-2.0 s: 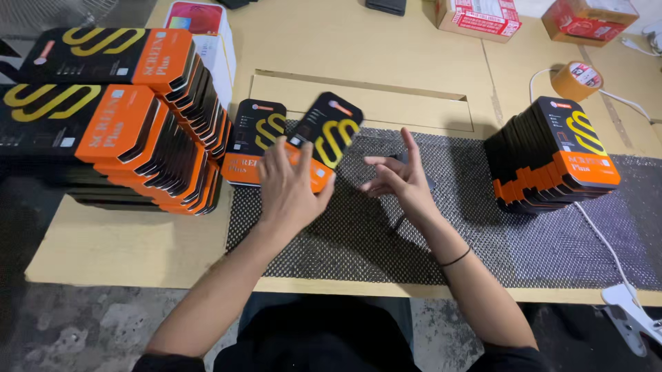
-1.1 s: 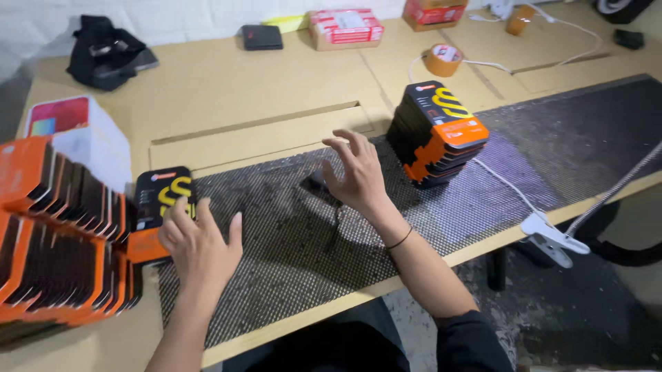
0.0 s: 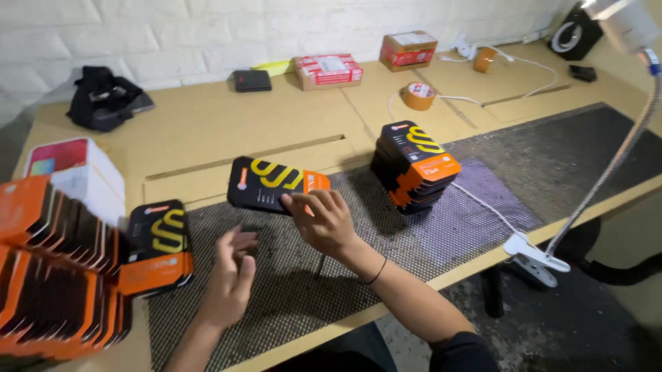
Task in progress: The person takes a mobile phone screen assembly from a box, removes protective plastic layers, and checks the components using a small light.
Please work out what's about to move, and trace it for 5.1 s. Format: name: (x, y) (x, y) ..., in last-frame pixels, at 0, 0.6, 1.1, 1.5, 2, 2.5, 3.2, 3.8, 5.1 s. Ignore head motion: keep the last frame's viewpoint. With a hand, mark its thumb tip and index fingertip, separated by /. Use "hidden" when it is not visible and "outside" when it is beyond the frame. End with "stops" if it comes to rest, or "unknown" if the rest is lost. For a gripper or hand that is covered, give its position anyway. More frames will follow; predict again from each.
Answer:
black and orange screen box: (277, 186) (247, 250) (259, 227) (297, 197) (267, 252) (266, 253) (262, 258) (257, 263) (237, 266)
orange box sleeve: (316, 186) (251, 288) (245, 269) (233, 269) (194, 251) (184, 254) stops
phone screen assembly: hidden hidden hidden hidden hidden hidden (258, 259) (262, 256) (231, 274)
clear printed protective film: hidden hidden hidden hidden hidden hidden (258, 259) (262, 256) (231, 274)
left hand: (249, 257)/(240, 228) (215, 243)/(210, 219) (285, 275)/(216, 227) (257, 276)/(212, 231) (233, 276)/(235, 243) (305, 295)/(269, 253) (222, 269)/(226, 261) (251, 259)/(232, 238) (203, 243)/(206, 239)
right hand: (291, 205)/(285, 195) (272, 230)/(280, 186) (281, 229)/(285, 232) (314, 181)/(306, 183) (273, 232)/(285, 222) (275, 232)/(280, 217) (273, 239)/(276, 219) (276, 236)/(278, 212) (266, 310)/(272, 312)

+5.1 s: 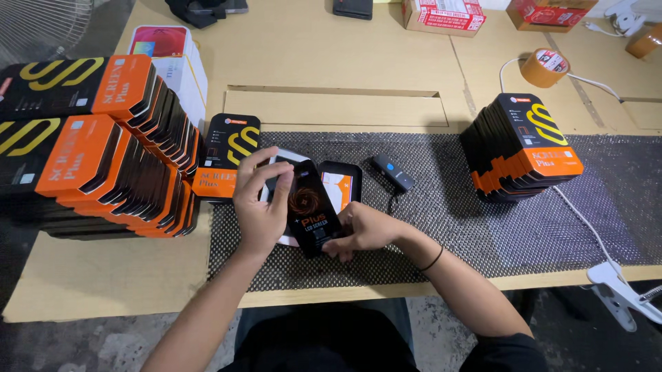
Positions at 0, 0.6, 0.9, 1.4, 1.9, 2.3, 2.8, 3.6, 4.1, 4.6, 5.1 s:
phone screen assembly: (309, 209) (330, 146) (353, 132) (353, 133) (346, 134) (335, 148) (333, 150) (361, 126) (355, 135) (345, 136) (303, 128)
clear printed protective film: (309, 209) (332, 174) (335, 179) (312, 183) (344, 207) (350, 238) (349, 243) (341, 201) (360, 207) (340, 208) (308, 199)
left hand: (289, 169)/(293, 166) (329, 202)/(329, 204) (318, 206)/(319, 208) (283, 196)/(281, 199) (342, 245)/(353, 247) (378, 281)/(381, 280) (374, 297)/(371, 287) (358, 237)/(311, 160) (338, 211)/(333, 185) (312, 190)/(326, 197) (304, 180)/(301, 167)
right hand: (327, 252)/(331, 256) (332, 199)/(336, 207) (337, 186)/(341, 192) (342, 188)/(343, 187) (343, 189)/(333, 185) (337, 204)/(321, 190) (336, 203)/(324, 194) (348, 185)/(343, 183) (346, 198)/(344, 194) (333, 200)/(334, 208) (340, 194)/(341, 176)

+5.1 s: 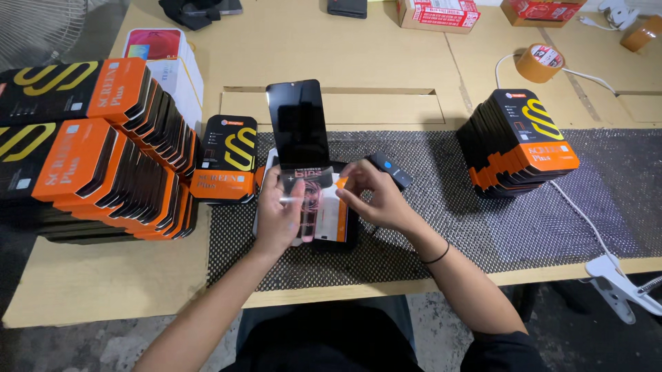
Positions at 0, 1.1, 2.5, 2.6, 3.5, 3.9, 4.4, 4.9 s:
phone screen assembly: (299, 127) (357, 171) (363, 198) (361, 200) (335, 143) (330, 145) (337, 139) (331, 149)
clear printed protective film: (305, 198) (355, 171) hidden hidden hidden hidden hidden hidden
left hand: (302, 180)/(298, 167) (339, 211)/(341, 193) (333, 210)/(346, 220) (346, 215)/(355, 217) (340, 201)/(339, 195) (336, 201)/(338, 195) (328, 198)/(338, 204) (340, 207)/(333, 194)
right hand: (338, 193)/(338, 174) (384, 150)/(371, 140) (369, 176)/(384, 167) (363, 173)/(374, 164) (347, 186)/(340, 174) (343, 187)/(335, 168) (346, 186)/(341, 165) (332, 198)/(332, 178)

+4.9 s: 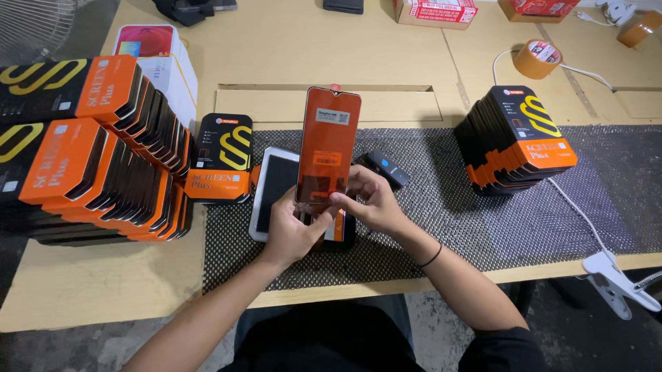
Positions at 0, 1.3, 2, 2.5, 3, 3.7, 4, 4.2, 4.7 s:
phone screen assembly: (327, 148) (359, 119) (343, 129) (313, 152) (304, 149) (305, 150) (304, 152) (308, 153) (314, 156)
small black scanner light: (387, 168) (387, 168) (387, 168) (387, 168) (383, 167) (373, 166) (365, 170) (358, 188) (357, 199)
left hand: (337, 206)/(330, 193) (354, 248)/(356, 233) (318, 223)/(310, 187) (310, 187)/(312, 177) (304, 183)/(305, 173) (305, 185)/(305, 174) (304, 185)/(303, 172) (309, 187)/(308, 175) (305, 190)/(302, 184)
right hand: (328, 198)/(329, 178) (362, 160)/(361, 142) (352, 173)/(348, 155) (332, 200)/(327, 180) (383, 183)/(379, 167) (361, 176)/(363, 159) (354, 177)/(358, 160) (345, 199)/(350, 183) (344, 209)/(350, 195)

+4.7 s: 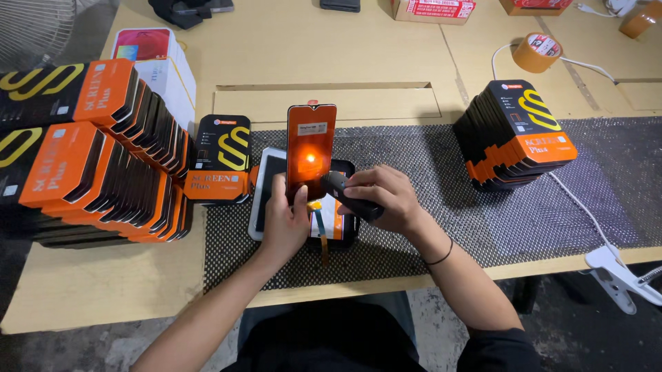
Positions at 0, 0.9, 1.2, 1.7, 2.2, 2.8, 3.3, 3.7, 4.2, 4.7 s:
small black scanner light: (352, 195) (352, 193) (353, 194) (354, 196) (352, 197) (346, 201) (343, 203) (345, 205) (349, 208) (349, 210)
left hand: (303, 188)/(300, 183) (306, 187)/(306, 181) (306, 189)/(307, 184) (303, 190)/(303, 186) (304, 189)/(303, 185) (311, 193)/(310, 189) (316, 193)/(315, 186) (310, 193)/(309, 187) stops
right hand: (340, 206)/(346, 192) (340, 203)/(347, 191) (343, 204)/(348, 193) (342, 206)/(348, 195) (340, 206)/(347, 197) (341, 209)/(340, 203) (344, 214)/(336, 207) (352, 221)/(340, 207) (355, 227)/(340, 211) (355, 224)/(341, 214)

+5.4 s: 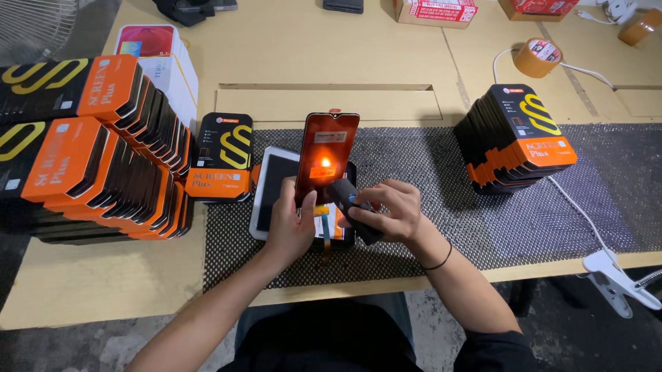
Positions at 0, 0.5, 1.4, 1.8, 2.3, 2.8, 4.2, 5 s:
phone screen assembly: (326, 159) (317, 156) (313, 157) (332, 164) (364, 161) (347, 173) (345, 175) (316, 162)
clear printed protective film: hidden hidden hidden hidden hidden hidden (345, 175) (316, 162)
small black scanner light: (355, 209) (355, 219) (384, 157) (380, 163) hidden hidden hidden (392, 166)
left hand: (317, 193)/(315, 187) (308, 192)/(307, 186) (309, 193)/(307, 176) (320, 196)/(322, 182) (304, 196)/(306, 180) (319, 201)/(330, 199) (341, 202)/(337, 197) (324, 188)/(322, 179)
right hand: (363, 220)/(347, 215) (369, 222)/(348, 226) (383, 171)/(385, 156) (365, 172)/(363, 147) (383, 150)/(381, 145) (366, 162)/(372, 128) (364, 158)/(361, 135) (336, 191)/(335, 189)

